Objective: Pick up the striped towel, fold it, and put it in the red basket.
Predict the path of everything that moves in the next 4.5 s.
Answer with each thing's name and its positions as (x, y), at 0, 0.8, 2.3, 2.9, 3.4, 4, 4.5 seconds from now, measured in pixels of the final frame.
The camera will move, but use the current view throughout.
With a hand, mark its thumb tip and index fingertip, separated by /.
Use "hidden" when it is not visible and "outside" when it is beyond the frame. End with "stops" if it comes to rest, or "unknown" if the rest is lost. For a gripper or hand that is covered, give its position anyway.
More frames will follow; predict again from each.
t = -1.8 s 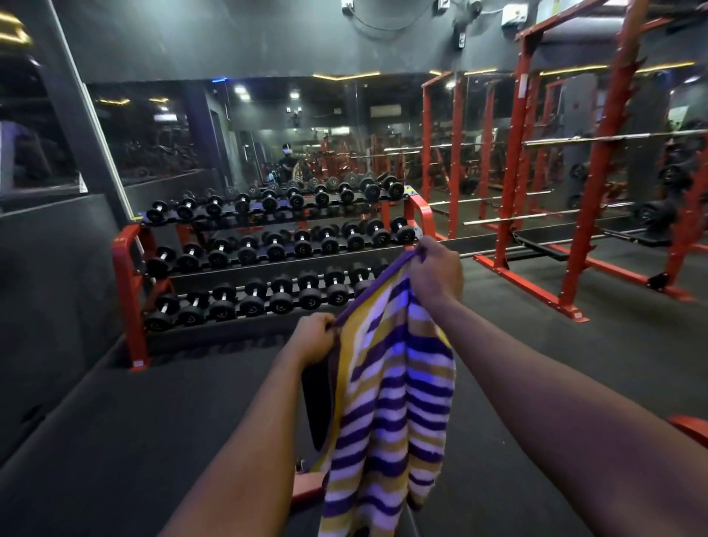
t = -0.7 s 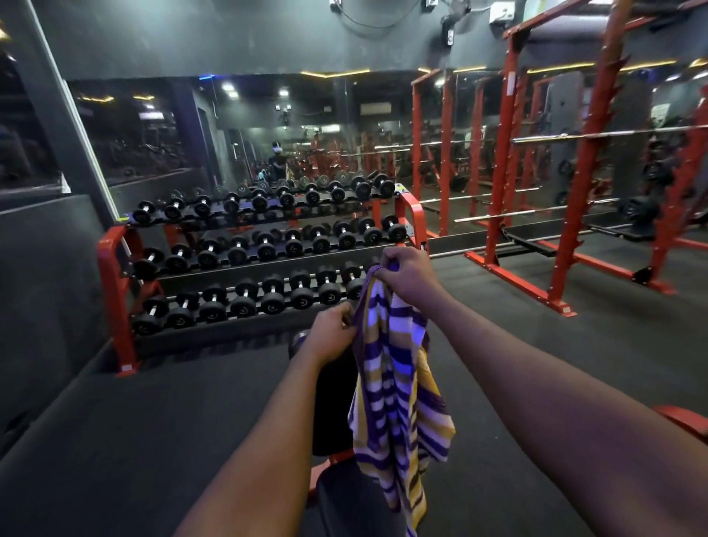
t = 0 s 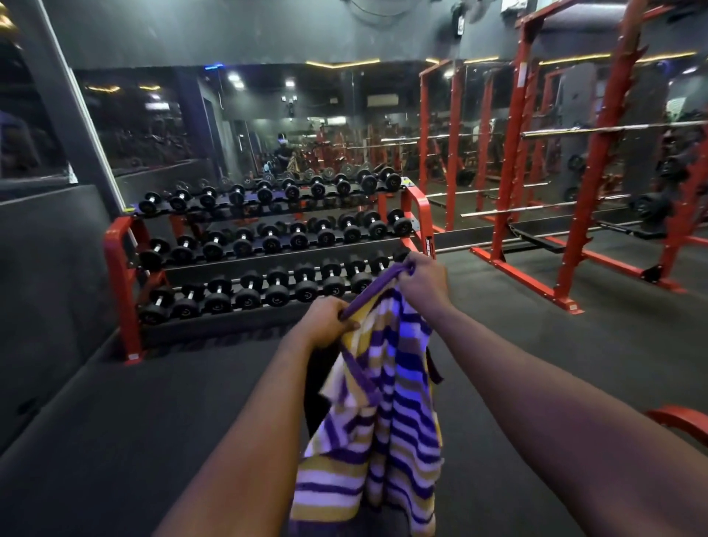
striped towel: (374, 410) (364, 429) (372, 424) (345, 381) (298, 385) (321, 370) (349, 384)
left hand: (359, 324)/(356, 322) (354, 308)/(350, 294) (354, 309)/(346, 291) (280, 217)/(299, 212) (252, 194)/(269, 178) (235, 179)/(250, 164) (217, 263)/(225, 257)
right hand: (407, 274)/(400, 278) (371, 311)/(364, 312) (348, 300)/(360, 307) (364, 366)/(372, 353) (374, 390)/(370, 380) (346, 394)/(354, 393) (446, 361)/(458, 365)

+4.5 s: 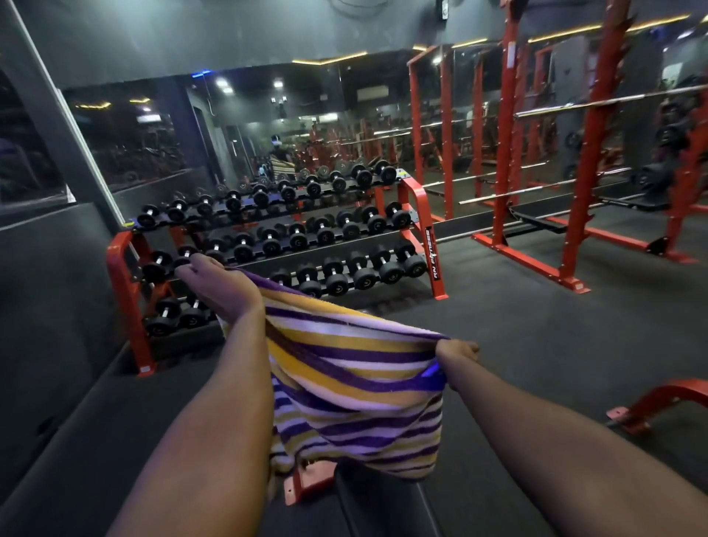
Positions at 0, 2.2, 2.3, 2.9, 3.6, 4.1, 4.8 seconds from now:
striped towel: (352, 382) (370, 418) (363, 418) (352, 379) (377, 380) (368, 388) (373, 383)
left hand: (209, 272)/(216, 266) (203, 354)/(206, 349) (204, 349)/(211, 341) (225, 255)/(229, 240) (346, 254)/(351, 250) (333, 253)/(340, 250) (283, 311)/(292, 301)
right hand: (449, 351)/(461, 355) (499, 308)/(495, 311) (510, 305)/(503, 308) (436, 247)/(430, 237) (356, 252)/(366, 243) (381, 317)/(378, 313) (427, 297)/(435, 297)

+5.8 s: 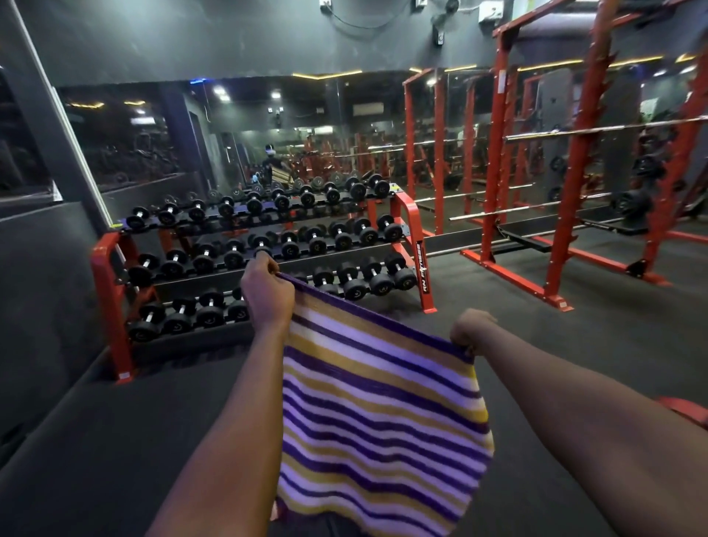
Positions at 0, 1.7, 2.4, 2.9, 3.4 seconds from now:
striped towel: (376, 410) (353, 455) (371, 428) (354, 423) (339, 417)
left hand: (265, 284)/(279, 274) (231, 346)/(228, 344) (339, 315)/(339, 307) (335, 308)/(345, 295) (272, 314)/(285, 305)
right hand: (462, 340)/(462, 348) (436, 360)/(433, 361) (352, 327)/(358, 325) (354, 366)/(362, 350) (385, 358)/(398, 350)

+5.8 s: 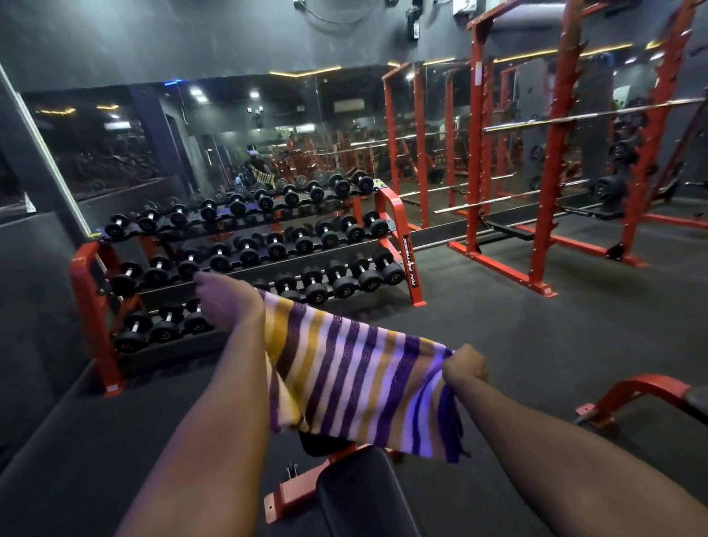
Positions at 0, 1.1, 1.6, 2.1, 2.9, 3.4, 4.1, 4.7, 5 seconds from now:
striped towel: (356, 379) (364, 389) (366, 374) (367, 348) (422, 363) (615, 513) hidden hidden hidden
left hand: (210, 277)/(204, 280) (346, 307)/(346, 318) (336, 364)/(343, 331) (311, 311)/(309, 299) (357, 293)/(341, 294) (527, 361)/(507, 354) unknown
right hand: (456, 363)/(458, 365) (351, 323)/(352, 329) (381, 308)/(363, 307) (430, 303)/(422, 300) (505, 323)/(495, 312) outside unknown

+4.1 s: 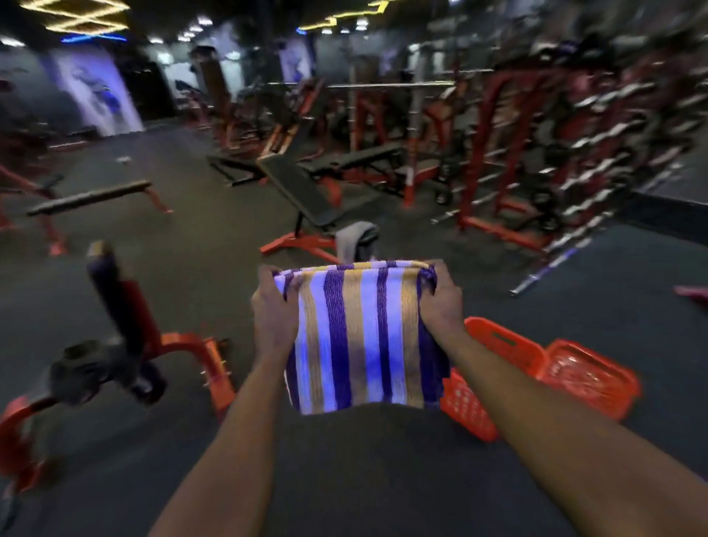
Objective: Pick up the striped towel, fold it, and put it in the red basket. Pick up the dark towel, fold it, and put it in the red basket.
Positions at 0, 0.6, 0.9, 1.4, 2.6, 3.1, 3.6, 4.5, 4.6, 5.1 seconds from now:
striped towel: (361, 337) (505, 289) (509, 309) (481, 381) (424, 269) hidden hidden hidden hidden hidden
dark towel: (102, 371) (102, 371) (102, 371) (102, 371) (102, 371) (102, 371) (102, 371) (95, 364) (95, 362) (33, 332)
left hand: (295, 276)/(285, 278) (482, 259)/(475, 257) (489, 286)/(486, 285) (478, 361)/(472, 352) (341, 212)/(338, 212) (188, 236)/(184, 237) (66, 305)/(62, 308) (50, 350)/(55, 350) (51, 346)/(58, 344) (17, 299)/(32, 289)
right hand: (428, 283)/(421, 270) (570, 298)/(570, 294) (550, 319)/(552, 318) (511, 376)/(516, 375) (370, 220)/(366, 217) (220, 239)/(217, 236) (105, 298)/(104, 297) (100, 360)/(105, 361) (95, 356)/(97, 359) (13, 288)/(11, 282)

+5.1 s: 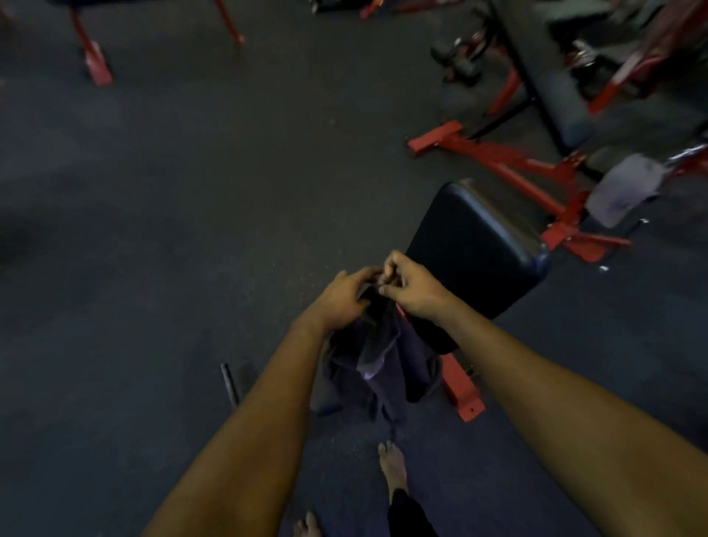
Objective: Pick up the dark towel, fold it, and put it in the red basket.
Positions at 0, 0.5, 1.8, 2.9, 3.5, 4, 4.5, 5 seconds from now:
dark towel: (378, 357) (379, 331) (390, 320) (433, 327) (452, 316) (457, 284) (424, 356) (387, 356)
left hand: (365, 301)/(377, 278) (384, 192)/(382, 196) (418, 153)/(385, 161) (426, 257)/(427, 251) (428, 232)/(413, 235) (283, 189)/(296, 201) (382, 161)/(350, 183) (435, 196)/(431, 202)
right hand: (381, 289)/(387, 279) (428, 236)/(434, 233) (420, 231)/(433, 207) (588, 145)/(602, 142) (604, 149)/(607, 139) outside (559, 247)/(565, 234) (462, 202)/(472, 188)

